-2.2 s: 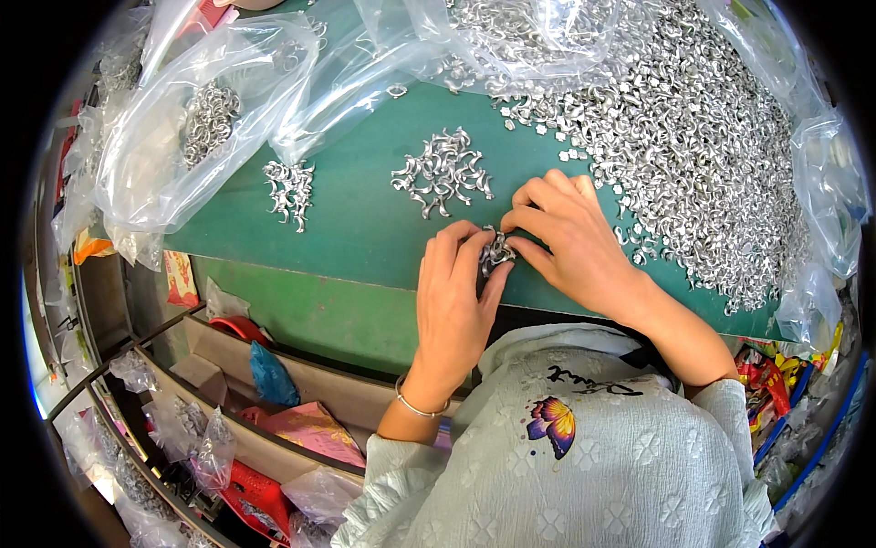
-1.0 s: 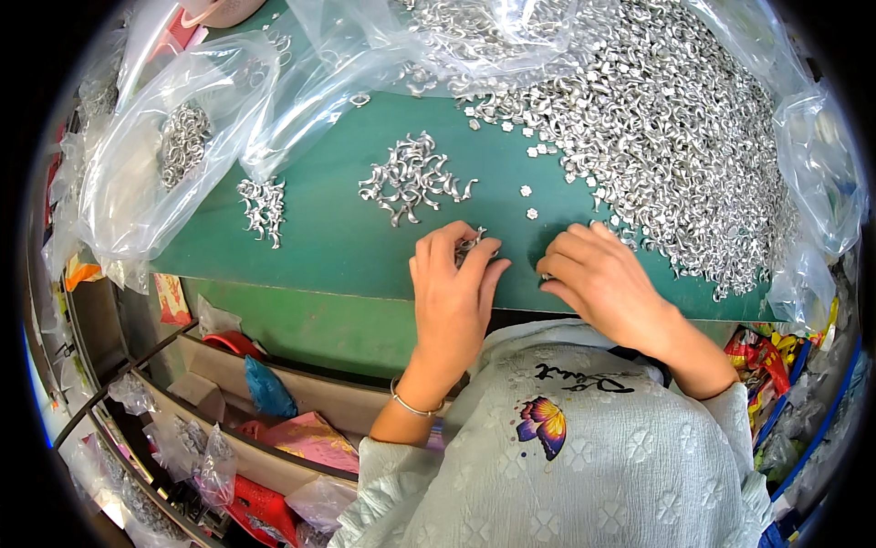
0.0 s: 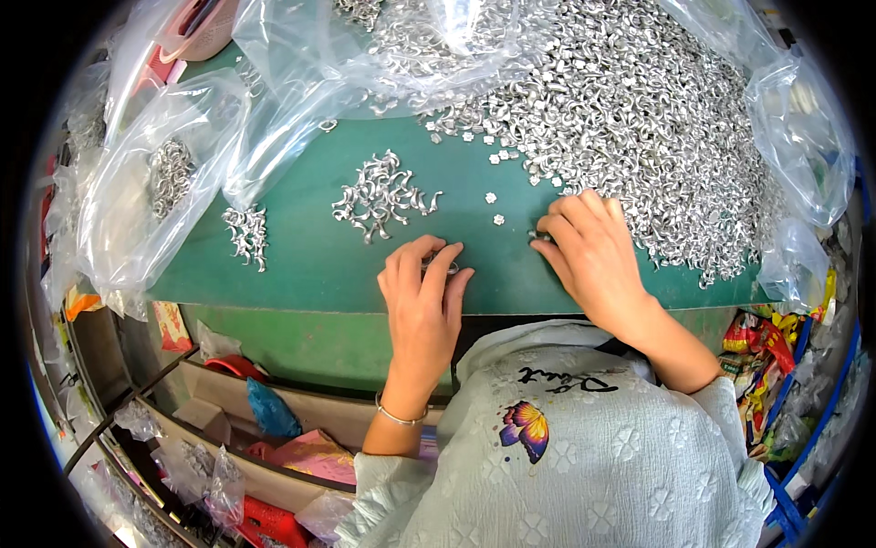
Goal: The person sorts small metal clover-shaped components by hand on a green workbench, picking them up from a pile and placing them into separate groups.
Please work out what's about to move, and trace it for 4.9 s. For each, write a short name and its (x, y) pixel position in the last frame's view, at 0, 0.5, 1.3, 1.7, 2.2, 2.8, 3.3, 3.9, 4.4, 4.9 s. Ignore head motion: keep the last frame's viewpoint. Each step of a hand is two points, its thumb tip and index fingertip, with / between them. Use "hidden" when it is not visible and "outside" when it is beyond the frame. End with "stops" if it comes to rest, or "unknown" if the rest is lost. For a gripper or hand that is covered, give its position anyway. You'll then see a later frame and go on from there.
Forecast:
small cluster of silver metal pieces: (441, 264) (436, 269) (387, 276) (272, 248) hidden hidden hidden hidden hidden hidden
handful of silver metal pieces: (246, 234) (246, 234) (246, 234) (246, 234) (273, 218) (261, 240) (270, 319) (293, 333) (483, 252) hidden
left hand: (463, 274)/(457, 247) (463, 287)/(454, 250) (385, 288)/(371, 260) (284, 263)/(257, 243) (314, 218)/(241, 185) (232, 305)/(217, 295) (262, 319)/(249, 296) (307, 302)/(294, 264) (470, 220)/(474, 181) outside
right hand: (543, 250)/(548, 239) (483, 213)/(488, 199) (409, 281)/(398, 265) (300, 249)/(286, 237) (295, 206)/(269, 181) (261, 227)/(252, 202) (255, 317)/(250, 302) (266, 321)/(263, 328) (579, 214)/(513, 198) (617, 166)/(578, 157)

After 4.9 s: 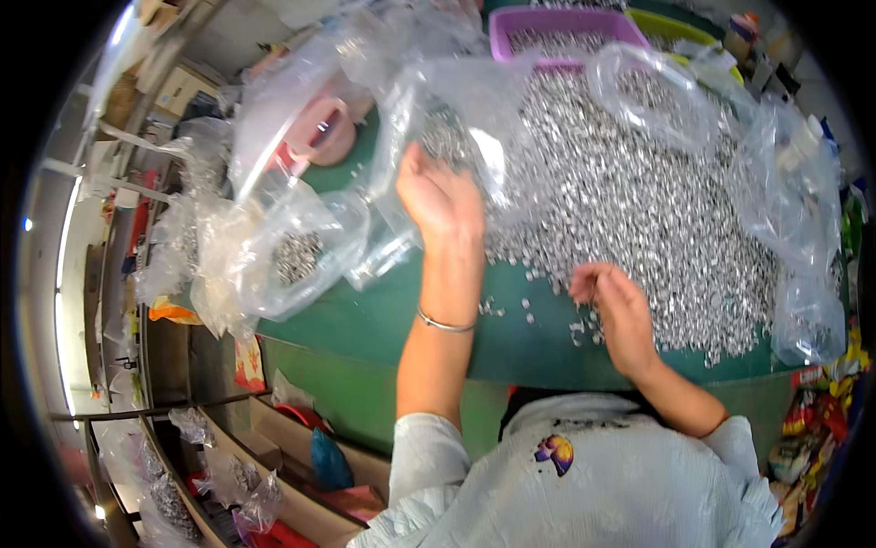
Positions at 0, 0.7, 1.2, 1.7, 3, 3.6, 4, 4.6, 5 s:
handful of curved silver metal pieces: (486, 307) (461, 294) (475, 297) (460, 316) hidden (599, 173) hidden hidden hidden
left hand: (410, 146)/(416, 130) (447, 303)/(438, 277) (452, 308)/(453, 275) (466, 386)/(493, 398) (501, 372)/(512, 376) (600, 148)/(614, 145) (627, 147)/(621, 118) (615, 328)/(646, 295) (565, 316)/(590, 297)
right hand: (602, 275)/(575, 272) (534, 339)/(524, 313) (490, 320)/(484, 306) (446, 334)/(437, 302) (488, 427)/(472, 415) (653, 326)/(658, 296) (662, 322)/(670, 298) (630, 330)/(663, 280) (630, 329)/(670, 279)

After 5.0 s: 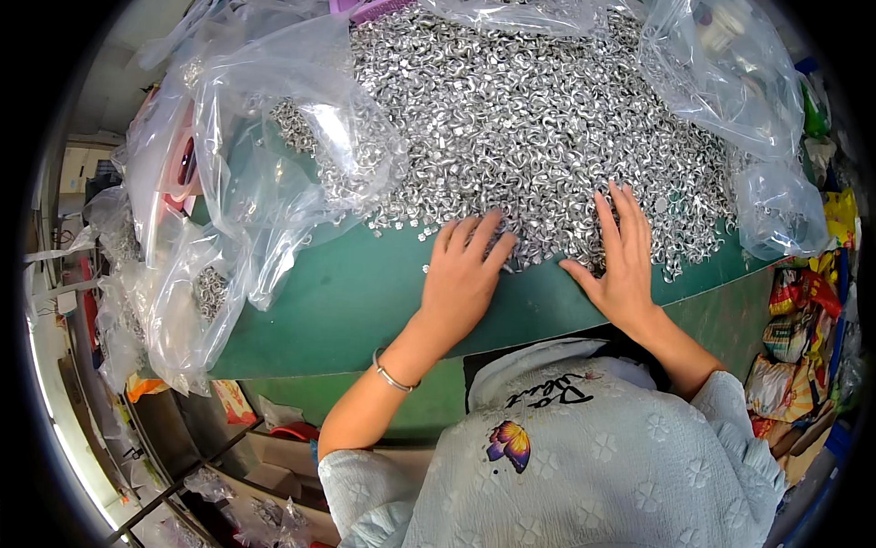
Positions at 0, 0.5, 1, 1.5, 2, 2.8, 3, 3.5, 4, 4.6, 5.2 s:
loose batch of silver clover pieces: hidden (432, 249) (434, 261) (412, 267) (384, 299) (379, 301) (379, 299) (378, 293) (378, 293) (362, 292) (357, 291)
left hand: (485, 265)/(507, 237) (435, 282)/(450, 250) (449, 287)/(466, 255) (415, 282)/(402, 245) (367, 269)/(366, 251) (353, 288)/(347, 261) (401, 303)/(391, 274) (415, 296)/(406, 267) (405, 303)/(403, 279) (407, 312)/(411, 285) (413, 319)/(408, 296)
right hand: (567, 260)/(597, 194) (558, 274)/(567, 215) (511, 310)/(495, 258) (504, 303)/(495, 247) (455, 302)/(435, 277) (499, 256)/(484, 238) (470, 273)/(454, 255) (457, 270)/(451, 257) (480, 263)/(479, 256) (444, 280)/(442, 270) (478, 269)/(471, 268)

